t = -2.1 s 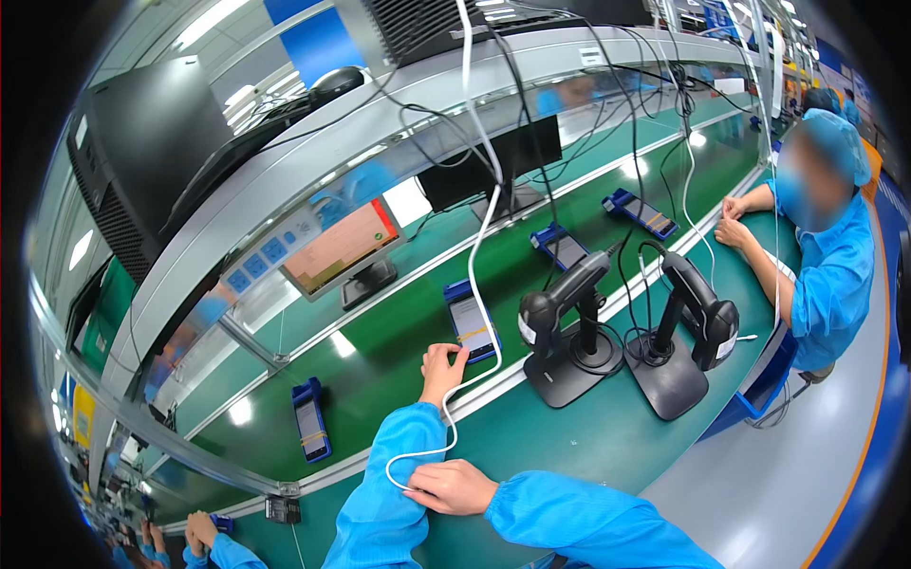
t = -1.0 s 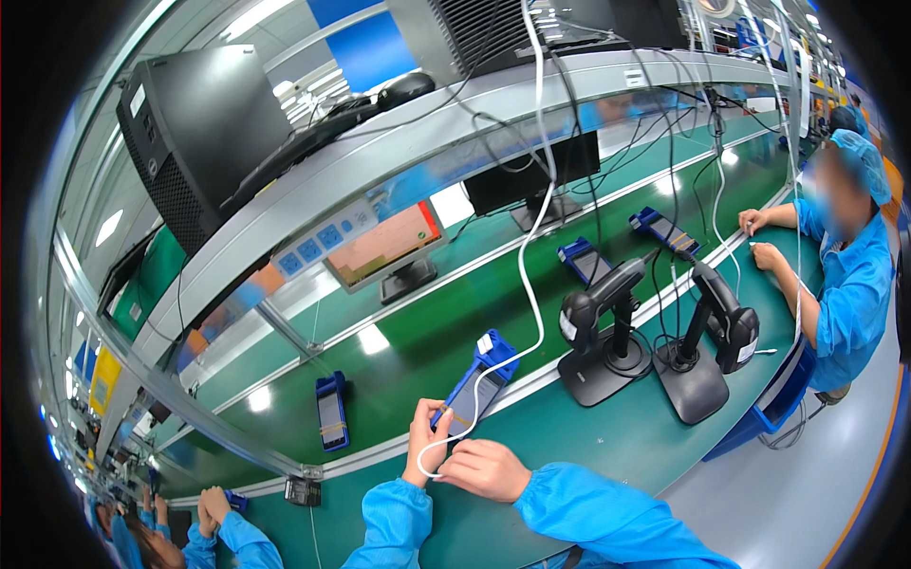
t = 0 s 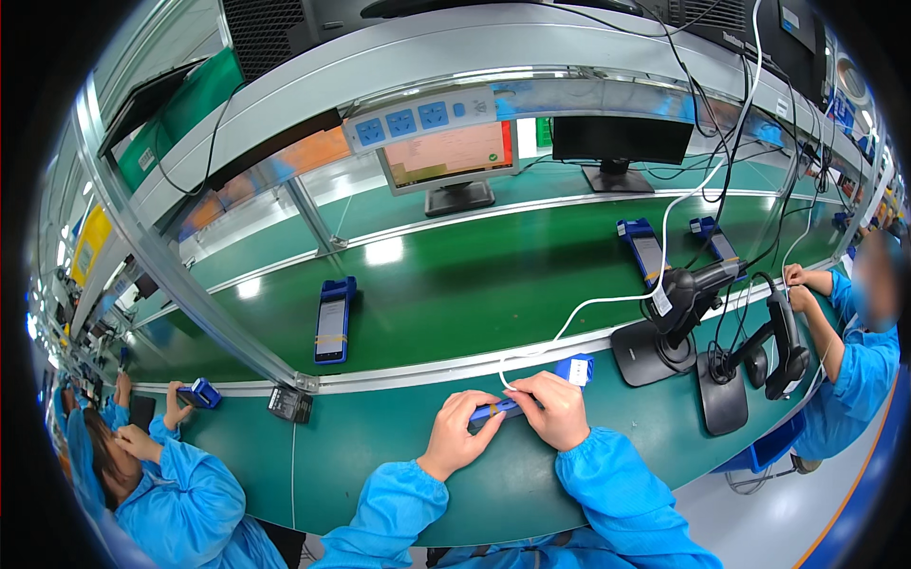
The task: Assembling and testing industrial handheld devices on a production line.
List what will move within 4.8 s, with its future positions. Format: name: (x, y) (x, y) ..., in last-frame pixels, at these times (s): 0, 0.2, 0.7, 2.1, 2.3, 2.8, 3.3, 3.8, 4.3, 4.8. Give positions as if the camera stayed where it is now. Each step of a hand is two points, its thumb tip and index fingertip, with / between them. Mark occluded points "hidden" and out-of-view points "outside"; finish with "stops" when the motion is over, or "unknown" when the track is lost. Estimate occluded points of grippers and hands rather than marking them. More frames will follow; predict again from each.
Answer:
blue handheld terminal: (530, 395) (529, 397) (529, 398) (523, 397) (530, 396) (574, 363) (584, 360) (535, 386) stops
right hand: (509, 393)/(513, 386) (508, 398)/(511, 393) (510, 399)/(515, 394) (497, 409)/(503, 389) (483, 420)/(498, 389) (535, 380)/(553, 348) (547, 375)/(564, 346) (500, 406)/(511, 377) stops

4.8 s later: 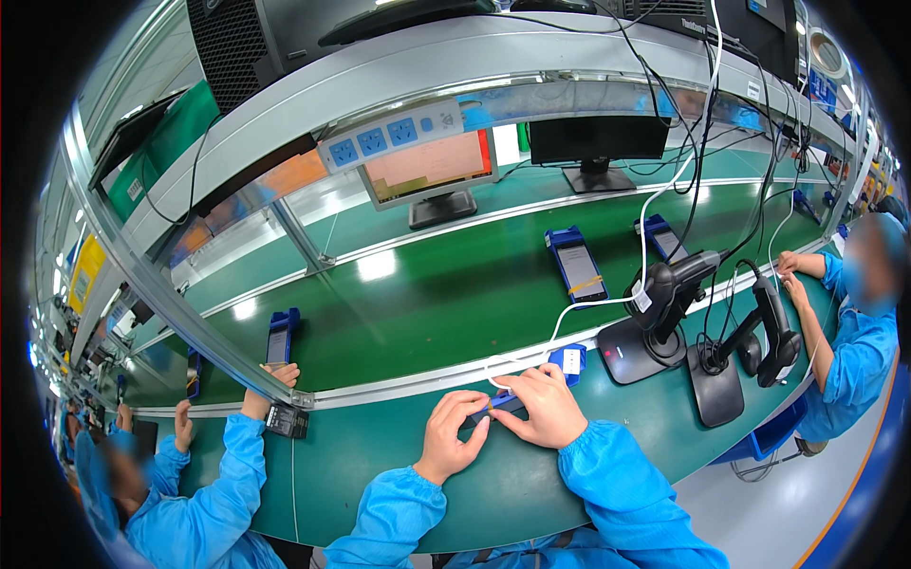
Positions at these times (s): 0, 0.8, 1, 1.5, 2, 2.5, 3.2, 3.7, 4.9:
blue handheld terminal: (524, 390) (525, 388) (525, 387) (526, 387) (526, 387) (526, 387) (477, 345) (425, 315) (380, 330)
blue handheld terminal: (576, 267) (576, 267) (576, 267) (576, 267) (576, 267) (576, 267) (576, 267) (576, 267) (532, 283)
white cable: (643, 246) (642, 241) (641, 240) (643, 241) (647, 240) (649, 241) (626, 244) (614, 243) (596, 229)
left hand: (487, 420)/(485, 404) (494, 419)/(489, 400) (504, 410)/(499, 393) (510, 410)/(501, 396) unknown
right hand: (496, 412)/(496, 381) (505, 394)/(506, 384) (506, 392)/(512, 385) (505, 393)/(514, 390) (505, 391)/(514, 391) (505, 393)/(513, 391) (479, 412)/(491, 409) (473, 416)/(486, 413) (462, 420)/(474, 416)

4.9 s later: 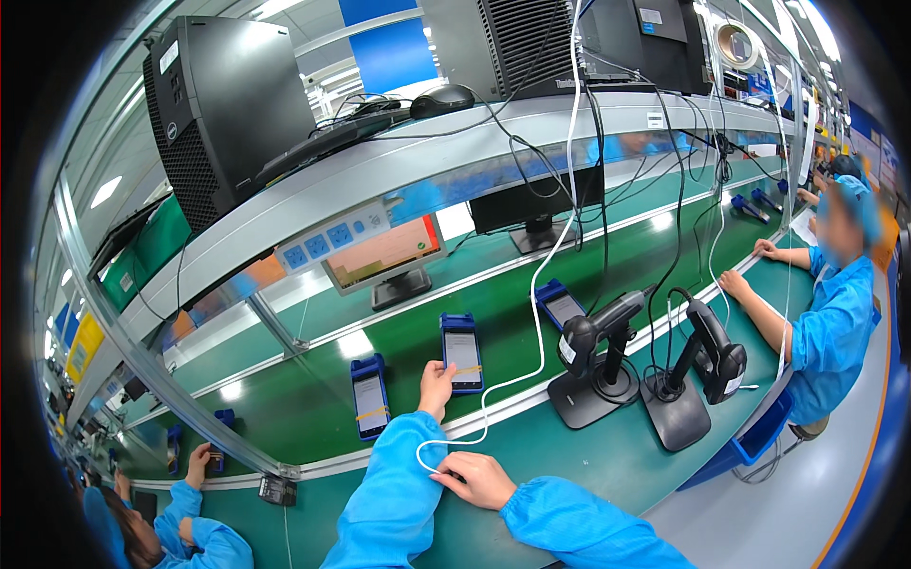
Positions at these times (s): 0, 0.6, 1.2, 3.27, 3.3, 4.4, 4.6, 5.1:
blue handheld terminal: (461, 354) (443, 415) (409, 445) (381, 458) (381, 457) (469, 403) (458, 406) (387, 435)
white cable: (534, 292) (561, 294) (585, 292) stops
left hand: (452, 363)/(448, 364) (451, 438)/(450, 428) (464, 475)/(458, 462) (460, 475)/(454, 471) (459, 474)/(453, 471) (433, 463)/(427, 451) (438, 462)/(435, 455) (443, 462)/(437, 457)
right hand: (434, 478)/(445, 473) (448, 474)/(453, 467) (467, 454)/(472, 450) (469, 475)/(471, 453) (467, 476)/(470, 453) (502, 433)/(510, 402) (500, 433)/(509, 404) (469, 461)/(478, 433)

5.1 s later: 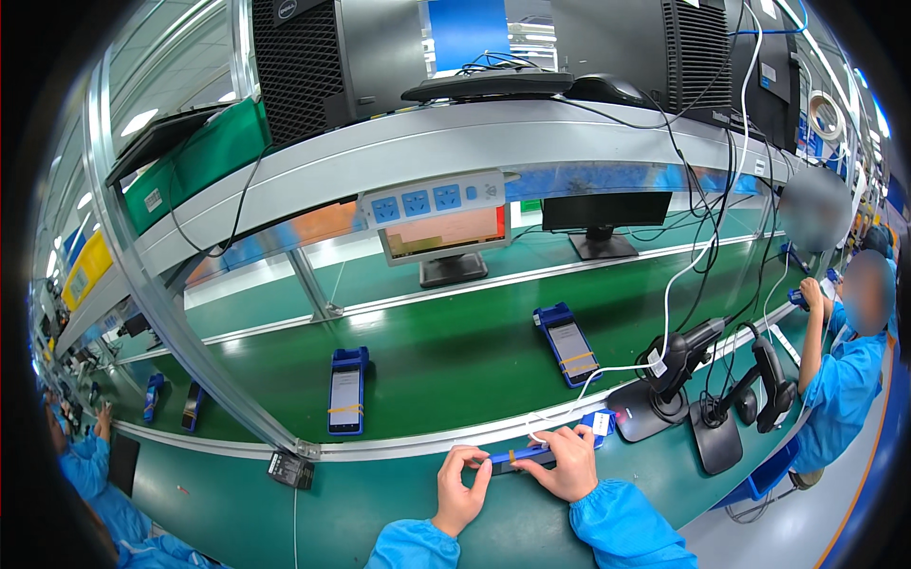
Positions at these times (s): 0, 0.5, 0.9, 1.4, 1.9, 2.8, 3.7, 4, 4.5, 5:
blue handheld terminal: (549, 445) (549, 444) (548, 445) (548, 444) (549, 445) (538, 454) (544, 451) (539, 449) (467, 408) (411, 380)
white cable: (668, 306) (667, 308) (667, 308) (668, 306) (669, 306) (663, 310) (666, 308) (674, 306) (654, 312) (622, 310)
left hand: (488, 463)/(483, 456) (491, 463)/(485, 456) (497, 467)/(486, 454) (500, 468)/(488, 453) (503, 469)/(490, 452) (506, 479)/(496, 454) (521, 475)/(516, 457) (518, 474)/(513, 457) (456, 436)/(451, 432) (400, 396)/(402, 396)
right hand: (517, 464)/(533, 436) (517, 462)/(529, 431) (521, 464)/(527, 427) (521, 462)/(527, 427) (523, 461)/(530, 428) (511, 474)/(516, 431) (523, 456)/(530, 456) (541, 444)/(548, 446) (495, 491)/(507, 486) (476, 498)/(487, 493)

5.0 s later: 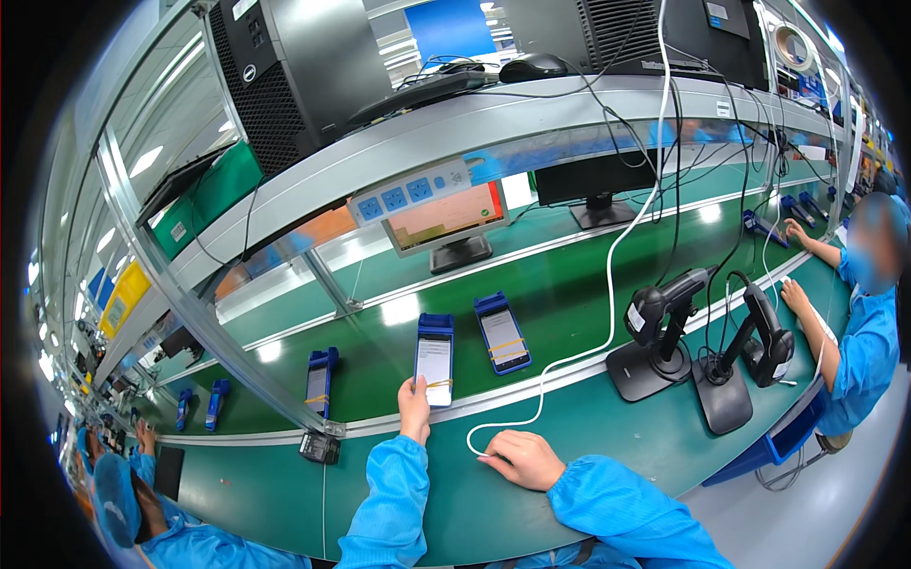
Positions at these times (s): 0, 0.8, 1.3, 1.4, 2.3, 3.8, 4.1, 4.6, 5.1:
blue handheld terminal: (434, 361) (406, 364) stops
blue handheld terminal: (501, 333) (501, 333) (499, 342) (512, 344) (486, 408) (462, 420) (468, 413) (493, 415) (575, 363)
white cable: (609, 270) (604, 268) (606, 264) (611, 265) (650, 259) (649, 255) (647, 259) (642, 266) (649, 258)
left hand: (419, 374)/(422, 375) (484, 366)/(475, 357) (469, 345)/(469, 340) (473, 353)/(472, 346) (518, 447)/(511, 433) (513, 447)/(501, 440) (503, 443)/(495, 440) (487, 438)/(483, 437) (479, 433)/(479, 433)
right hand: (483, 460)/(494, 455) (482, 463)/(492, 458) (488, 451)/(498, 446) (490, 449)/(501, 444) (520, 426)/(528, 422) (526, 433)/(526, 428) (512, 442)/(517, 424) (500, 456)/(513, 426) (551, 405)/(565, 376)

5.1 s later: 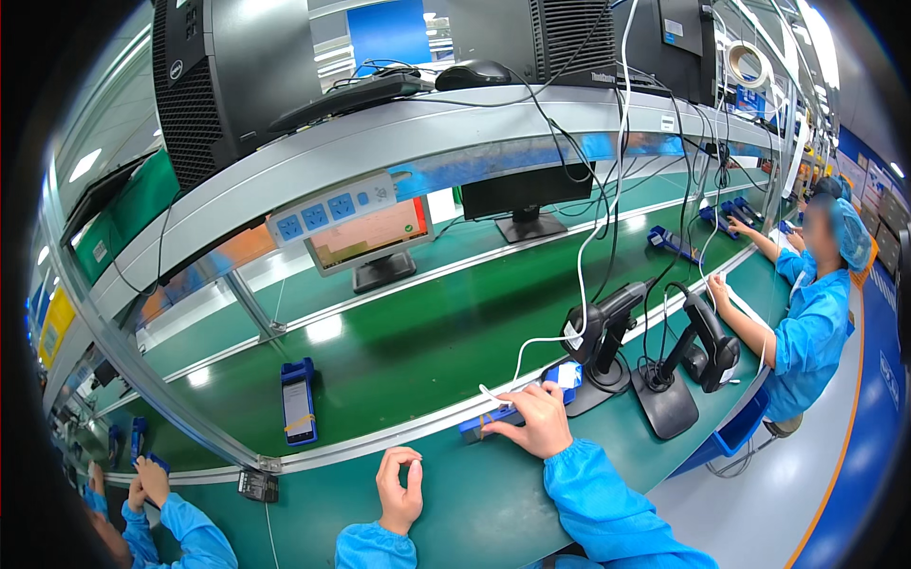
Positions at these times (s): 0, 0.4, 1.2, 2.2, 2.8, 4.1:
blue handheld terminal: (521, 405) (522, 403) (479, 441) stops
left hand: (417, 462)/(416, 463) (419, 462)/(419, 462) (453, 480)/(444, 459) (448, 478)/(444, 460) (447, 477)/(444, 461) (454, 475)/(449, 459)
right hand: (487, 428)/(499, 398) (490, 427)/(501, 398) (450, 471)/(452, 438) (454, 468)/(452, 441) (449, 461)/(455, 445) (455, 456)/(459, 445)

